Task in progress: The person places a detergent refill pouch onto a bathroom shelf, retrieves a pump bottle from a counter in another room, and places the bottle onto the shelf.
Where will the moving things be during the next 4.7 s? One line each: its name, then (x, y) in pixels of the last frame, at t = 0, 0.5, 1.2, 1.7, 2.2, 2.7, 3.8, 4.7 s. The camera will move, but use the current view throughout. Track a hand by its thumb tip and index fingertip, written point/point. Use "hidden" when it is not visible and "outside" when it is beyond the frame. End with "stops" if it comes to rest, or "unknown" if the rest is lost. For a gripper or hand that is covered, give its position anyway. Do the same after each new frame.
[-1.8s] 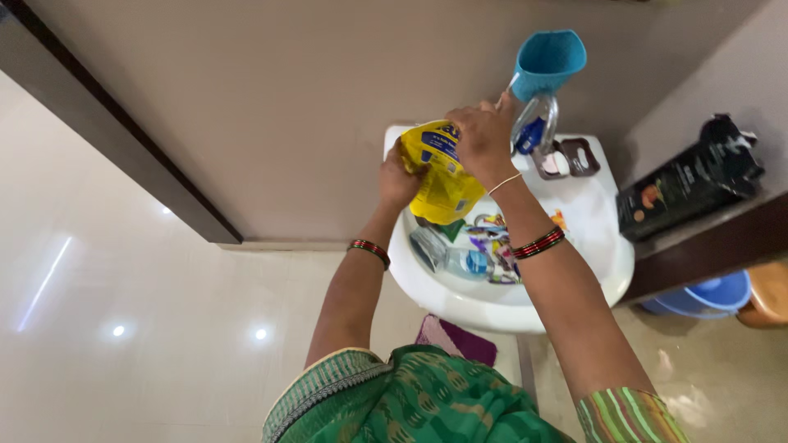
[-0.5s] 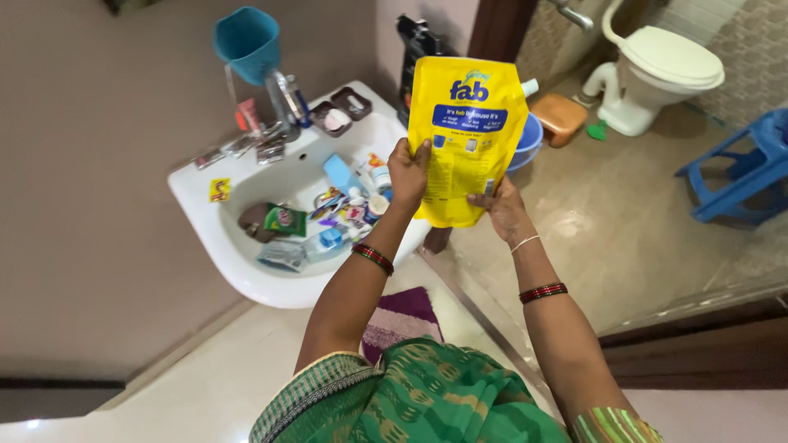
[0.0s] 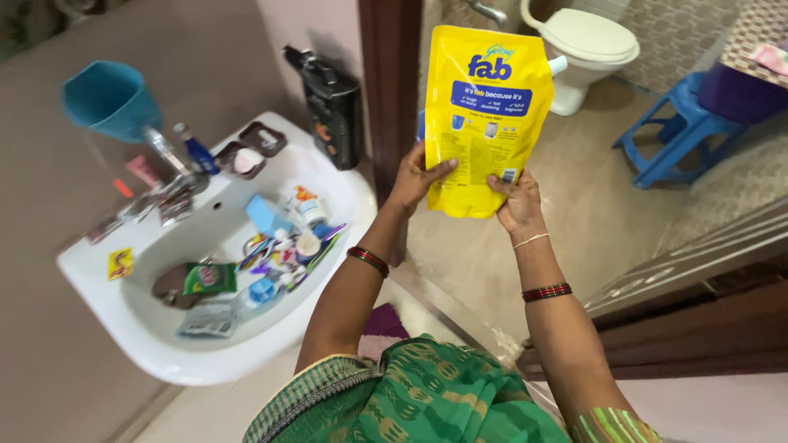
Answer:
yellow Fab detergent refill pouch: (484, 119) (537, 114) (570, 96) (609, 88) (670, 62) (698, 35) (705, 12) (757, 13)
left hand: (454, 163)/(450, 145) (501, 165)/(502, 145) (530, 130)/(536, 122) (569, 119)/(574, 110) (632, 88)/(636, 80) (661, 61)/(666, 55) (682, 18)/(686, 20) (742, 13)/(743, 16)
right hand: (487, 179)/(497, 156) (534, 169)/(547, 151) (557, 141)/(574, 128) (597, 128)/(612, 117) (658, 98)/(671, 89) (686, 72)/(698, 64) (691, 41)/(703, 36) (748, 36)/(759, 32)

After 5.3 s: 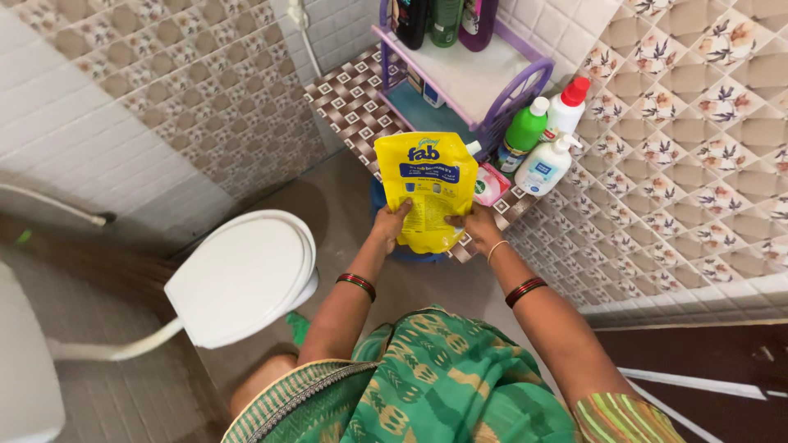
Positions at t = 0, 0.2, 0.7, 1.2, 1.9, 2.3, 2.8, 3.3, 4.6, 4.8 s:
yellow Fab detergent refill pouch: (426, 188) (428, 184) (440, 168) (481, 45) outside (559, 8) (550, 8) (552, 20) (561, 12) (561, 7)
left hand: (411, 201)/(414, 199) (406, 192)/(409, 195) (410, 164)/(407, 163) (431, 43)/(414, 49) outside outside (558, 16)/outside (563, 45)/outside (555, 52)/(559, 2) (548, 52)/(553, 1)
right hand: (448, 221)/(449, 207) (444, 214)/(446, 202) (446, 200)/(451, 191) (473, 97)/(479, 82) (559, 34)/(564, 27) (561, 35)/(569, 25) (561, 41)/(563, 37) (562, 71)/(556, 70) (558, 68)/(569, 62) (561, 65)/(576, 58)

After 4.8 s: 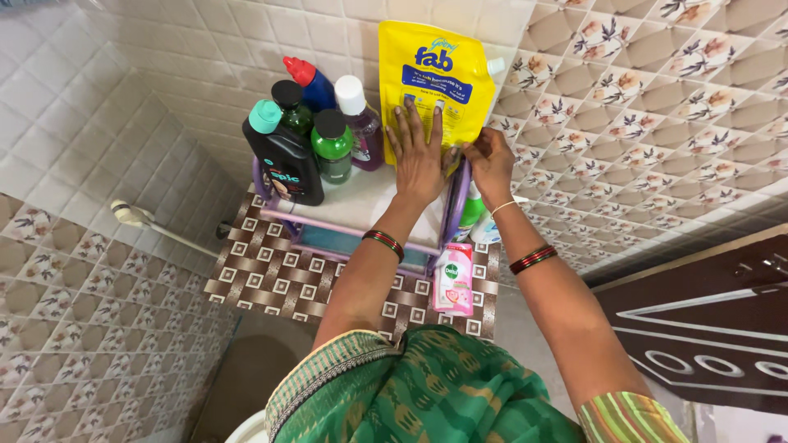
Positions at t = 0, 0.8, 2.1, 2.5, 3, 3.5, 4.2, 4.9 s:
yellow Fab detergent refill pouch: (432, 96) (425, 129) (425, 129) hidden hidden hidden hidden hidden
left hand: (456, 147)/(436, 106) (521, 170)/(543, 134) outside outside outside outside outside outside
right hand: (466, 145)/(474, 132) (526, 162)/(554, 135) outside outside outside outside outside outside

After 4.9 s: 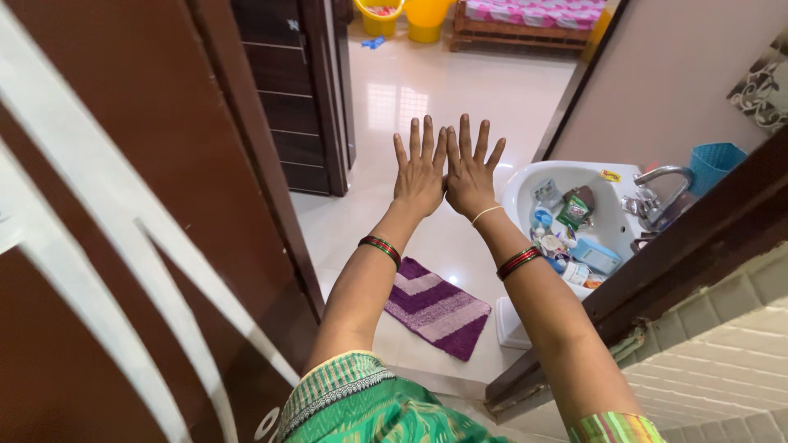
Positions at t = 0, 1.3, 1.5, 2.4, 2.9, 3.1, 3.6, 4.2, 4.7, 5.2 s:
left hand: (448, 176)/(441, 128) (461, 125)/(459, 91) (476, 115)/(473, 83) (497, 88)/(504, 61) (503, 86)/(511, 61) (508, 85)/(518, 61) (518, 87)/(528, 64) (519, 72)/(528, 51) (513, 63)/(520, 47) (517, 52)/(522, 36)
right hand: (454, 172)/(452, 128) (466, 124)/(463, 92) (474, 114)/(477, 82) (500, 93)/(508, 64) (507, 93)/(517, 66) (513, 92)/(524, 66) (522, 89)/(532, 66) (522, 74)/(532, 52) (517, 68)/(524, 52) (519, 56)/(526, 39)

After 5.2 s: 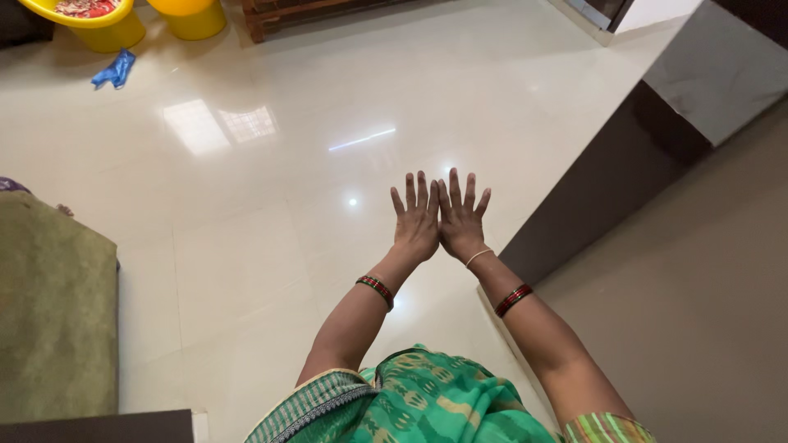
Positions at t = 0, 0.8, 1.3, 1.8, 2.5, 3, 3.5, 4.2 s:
left hand: (436, 219)/(434, 180) (432, 130)/(436, 96) (442, 102)/(449, 71) (464, 59)/(470, 28) (501, 21)/outside (505, 0)/outside outside outside
right hand: (441, 214)/(442, 178) (440, 132)/(443, 98) (449, 105)/(456, 74) (469, 62)/(476, 33) (506, 23)/outside (511, 2)/outside outside outside

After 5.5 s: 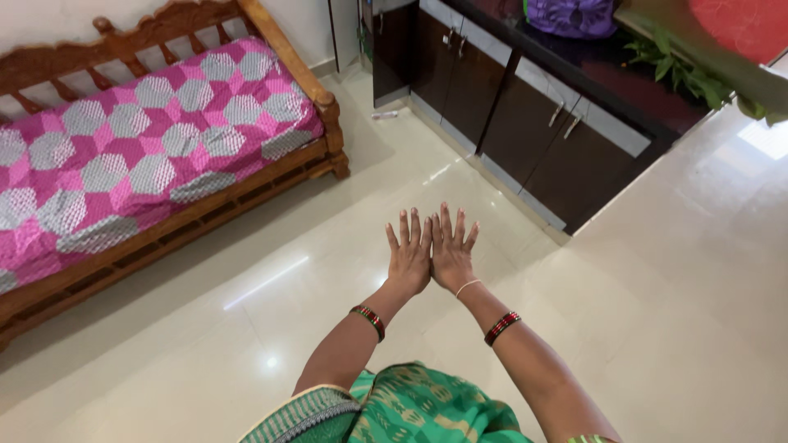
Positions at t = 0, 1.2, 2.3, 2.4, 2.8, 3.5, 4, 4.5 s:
left hand: (425, 255)/(426, 217) (392, 134)/(394, 103) (395, 53)/(396, 26) (394, 42)/(394, 16) (378, 22)/(378, 1) (367, 0)/outside outside outside
right hand: (435, 249)/(436, 214) (401, 134)/(402, 105) (402, 51)/(404, 27) (399, 41)/(400, 18) (384, 21)/(385, 1) (371, 1)/outside outside outside

